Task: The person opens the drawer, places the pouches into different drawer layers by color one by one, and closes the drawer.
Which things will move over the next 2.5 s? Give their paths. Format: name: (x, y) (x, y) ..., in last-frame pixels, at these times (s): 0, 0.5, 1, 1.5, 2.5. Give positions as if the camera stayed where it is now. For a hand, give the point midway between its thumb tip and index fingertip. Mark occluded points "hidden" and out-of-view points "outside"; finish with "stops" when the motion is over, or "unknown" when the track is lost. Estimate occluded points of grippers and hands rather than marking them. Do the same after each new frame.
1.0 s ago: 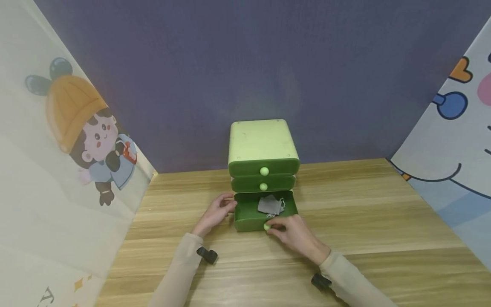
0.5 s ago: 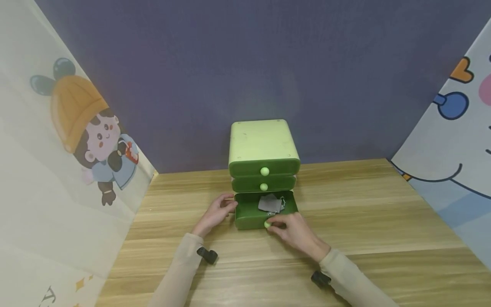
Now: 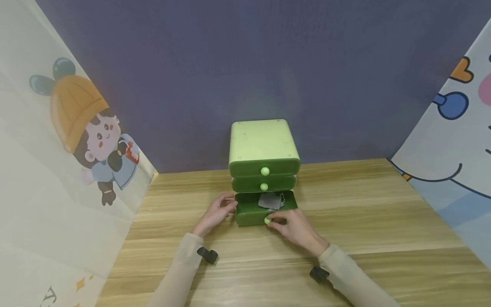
green drawer with round knob: (266, 213) (266, 211) (265, 209) (264, 205) (263, 200)
right hand: (269, 225) (269, 223) (268, 218) (267, 211) (266, 204)

